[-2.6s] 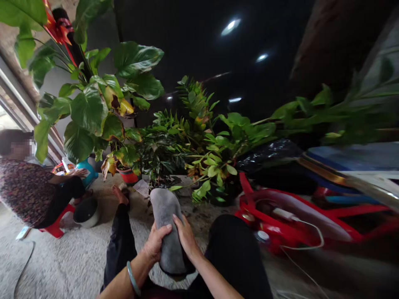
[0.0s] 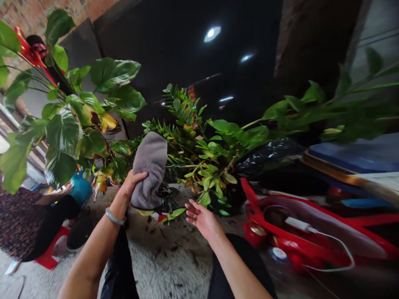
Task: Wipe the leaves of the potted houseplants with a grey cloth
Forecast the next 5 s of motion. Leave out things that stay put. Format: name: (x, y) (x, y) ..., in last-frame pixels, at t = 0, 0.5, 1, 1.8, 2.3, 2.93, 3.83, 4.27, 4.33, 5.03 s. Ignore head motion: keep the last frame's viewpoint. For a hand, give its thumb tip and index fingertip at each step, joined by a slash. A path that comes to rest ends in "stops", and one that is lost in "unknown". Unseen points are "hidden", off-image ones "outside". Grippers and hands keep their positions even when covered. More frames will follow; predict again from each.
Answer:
grey cloth: (150, 170) (125, 175) (120, 187) (144, 201) (147, 174) (159, 194) hidden hidden hidden (158, 175)
left hand: (147, 174)/(148, 169) (120, 177)/(121, 176) (112, 185)/(116, 183) (145, 202)/(144, 198) (148, 180)/(147, 177) (161, 194)/(157, 187) unknown

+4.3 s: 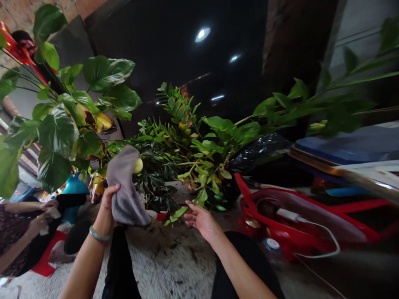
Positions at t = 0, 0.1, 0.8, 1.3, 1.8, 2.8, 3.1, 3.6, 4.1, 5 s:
grey cloth: hidden hidden (155, 175) (152, 168) (150, 178) (146, 200) (155, 211) (145, 205) (141, 184) (136, 211)
right hand: (186, 205)/(186, 202) (186, 205)/(185, 202) (187, 205)/(186, 202) (186, 205)/(186, 202) (187, 208)/(185, 204) (183, 211)/(181, 207) (180, 212)/(179, 211) (179, 213)/(178, 213) (181, 214)/(179, 213) (177, 209)/(178, 211)

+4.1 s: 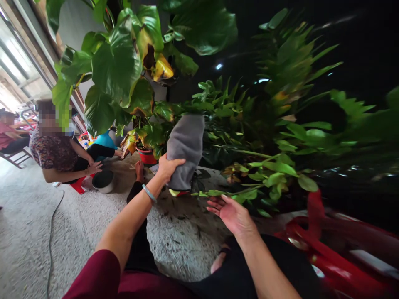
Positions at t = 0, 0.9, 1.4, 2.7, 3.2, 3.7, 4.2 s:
grey cloth: (185, 153) (175, 178) (192, 187) (184, 138) (193, 154) (197, 169) (194, 181)
left hand: (186, 163)/(179, 158) (171, 166)/(168, 162) (191, 174)/(184, 168) (185, 138)/(177, 137) (200, 159)/(189, 153) (193, 163)/(186, 157) (199, 181)/(191, 174)
right hand: (218, 197)/(216, 195) (219, 191)/(218, 193) (226, 193)/(224, 197) (225, 194)/(223, 192) (225, 194)/(223, 193) (225, 195)/(224, 196) (231, 195)/(230, 198)

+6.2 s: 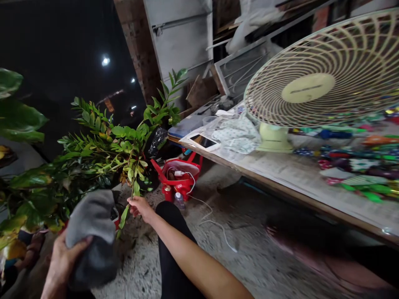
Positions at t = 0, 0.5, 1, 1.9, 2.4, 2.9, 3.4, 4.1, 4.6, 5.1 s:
grey cloth: (92, 238) (99, 239) (101, 245) (66, 238) (35, 235) (37, 219) (43, 219) (67, 184) (89, 215) (79, 248)
left hand: (92, 232)/(87, 228) (98, 246)/(94, 236) (98, 254)/(94, 241) (68, 243)/(63, 240) (34, 240)/(29, 240) (38, 225)/(31, 224) (43, 223)/(34, 225) (71, 193)/(64, 192) (83, 224)/(78, 215) (72, 252)/(67, 243)
right hand: (127, 202)/(128, 202) (123, 203)/(125, 203) (126, 203)/(128, 206) (114, 215)/(117, 216) (117, 218)/(119, 218) (118, 216)/(119, 217) (122, 212)/(124, 214) (122, 211)/(124, 211) (125, 211)/(128, 212) (125, 213)/(128, 214)

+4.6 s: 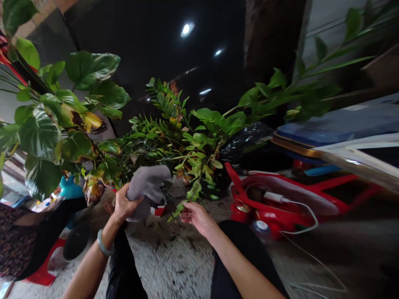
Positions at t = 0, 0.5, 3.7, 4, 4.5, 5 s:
grey cloth: (147, 190) (134, 211) (150, 203) (134, 200) (125, 207) (135, 227)
left hand: (142, 195)/(138, 186) (129, 212)/(126, 202) (152, 209)/(150, 199) (130, 203)/(127, 193) (122, 206)/(119, 201) (134, 225)/(133, 217)
right hand: (181, 204)/(183, 206) (179, 205)/(183, 207) (175, 200)/(177, 202) (173, 199)/(175, 201) stops

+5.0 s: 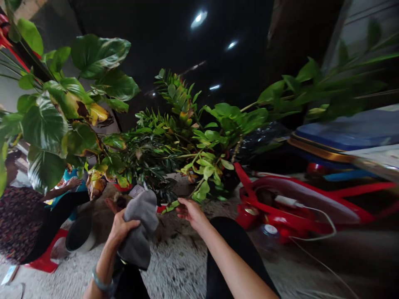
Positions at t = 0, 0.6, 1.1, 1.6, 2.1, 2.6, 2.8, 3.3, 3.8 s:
grey cloth: (140, 225) (155, 212) (159, 208) (153, 207) (128, 211) (127, 200) (137, 223) (143, 235) (144, 219)
left hand: (138, 223)/(137, 215) (154, 211)/(150, 200) (159, 201)/(157, 190) (149, 208)/(147, 198) (126, 204)/(123, 201) (129, 200)/(126, 195) (137, 218)/(135, 210) (145, 234)/(146, 223) (145, 218)/(144, 208)
right hand: (176, 199)/(180, 201) (179, 200)/(183, 202) (182, 200)/(186, 203) (180, 200)/(184, 202) (178, 202)/(182, 203) (176, 199)/(178, 200) (177, 199)/(180, 200) (177, 201)/(181, 203) (175, 194)/(175, 192)

